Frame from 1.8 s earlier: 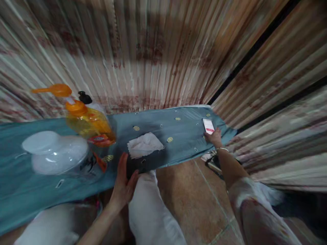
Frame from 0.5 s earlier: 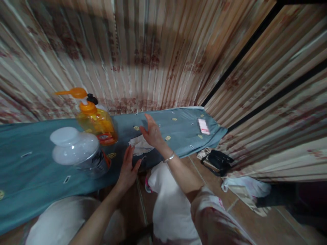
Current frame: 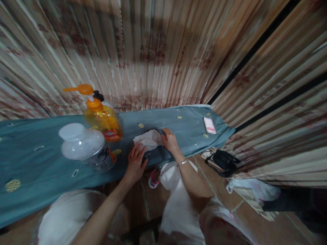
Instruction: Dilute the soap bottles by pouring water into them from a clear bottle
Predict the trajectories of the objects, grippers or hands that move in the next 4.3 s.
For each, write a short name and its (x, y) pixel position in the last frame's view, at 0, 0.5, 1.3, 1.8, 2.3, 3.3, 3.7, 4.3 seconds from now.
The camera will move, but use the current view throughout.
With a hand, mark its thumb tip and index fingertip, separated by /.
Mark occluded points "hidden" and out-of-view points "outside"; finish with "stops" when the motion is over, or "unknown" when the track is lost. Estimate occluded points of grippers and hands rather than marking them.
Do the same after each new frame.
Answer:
left hand: (146, 157)/(147, 147) (146, 155)/(143, 143) (143, 150)/(146, 143) (144, 151)/(147, 144) (143, 150)/(145, 143) (144, 147)/(148, 144) (146, 152)/(148, 145) (147, 159)/(150, 147)

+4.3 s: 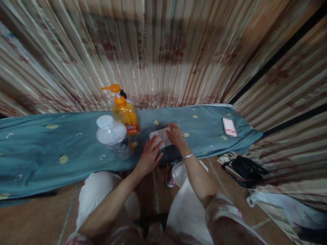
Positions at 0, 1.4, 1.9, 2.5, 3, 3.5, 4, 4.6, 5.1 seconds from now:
white paper tissue: (162, 137) (145, 146) stops
large clear water bottle: (115, 138) (121, 136) (118, 137) (120, 139) (123, 137) (123, 137) (122, 136) stops
left hand: (161, 153)/(164, 142) (132, 146)/(104, 132) (131, 145)/(113, 133) (131, 146)/(116, 137) (132, 147)/(116, 135) stops
right hand: (167, 131)/(167, 125) (134, 128)/(133, 123) (79, 122)/(111, 116) (88, 122)/(111, 121) (90, 128)/(118, 119) (90, 126)/(116, 119) (92, 126)/(113, 117) (90, 126)/(109, 119) unknown

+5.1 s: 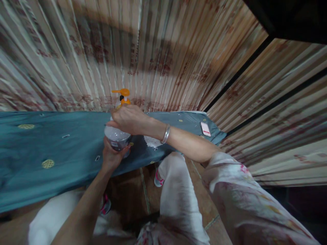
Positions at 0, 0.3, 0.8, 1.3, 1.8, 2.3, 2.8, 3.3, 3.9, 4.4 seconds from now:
white bottle cap: hidden hidden hidden hidden hidden hidden hidden (117, 113) (121, 111) (142, 148)

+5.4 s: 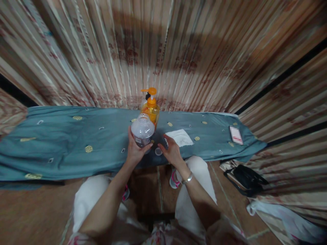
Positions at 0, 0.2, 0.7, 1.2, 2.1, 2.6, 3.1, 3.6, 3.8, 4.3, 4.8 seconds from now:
orange soap bottle: (152, 112) (152, 112) (152, 114) (161, 116) (166, 118) stops
orange pump dispenser with tube: (152, 96) (152, 96) (152, 96) (170, 93) (175, 96) (178, 96) (180, 96) stops
left hand: (153, 144)/(130, 126) (152, 144)/(127, 126) (143, 150)/(112, 130) (171, 157)/(166, 139) (169, 131)/(151, 117) stops
right hand: (159, 145)/(161, 135) (158, 135)/(163, 124) (148, 124)/(155, 109) (157, 123)/(161, 113) (165, 129)/(169, 118) (163, 107)/(167, 106) (165, 110)/(170, 105) (166, 111)/(172, 107) (168, 111)/(169, 106) stops

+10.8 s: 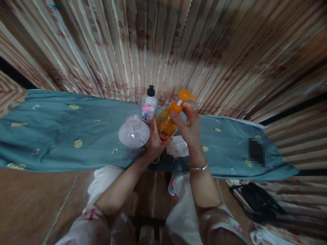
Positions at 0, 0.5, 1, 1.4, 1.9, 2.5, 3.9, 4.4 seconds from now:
orange soap bottle: (167, 124) (166, 124) (171, 123) (171, 124) (171, 123) (170, 124) (177, 134) (177, 133)
orange pump dispenser with tube: (180, 101) (180, 101) (202, 94) (246, 73) hidden outside (164, 119) (164, 119)
left hand: (171, 138)/(155, 118) (172, 138)/(155, 117) (172, 139)/(157, 118) (171, 138)/(159, 118) (171, 139)/(160, 117) (171, 138)/(158, 118) (175, 143)/(164, 122) (176, 144)/(163, 122)
right hand: (171, 112)/(175, 107) (169, 112)/(175, 106) (189, 105)/(193, 95) (222, 89)/(230, 81) outside (308, 73)/outside (159, 118)/(159, 112) (159, 118)/(160, 111)

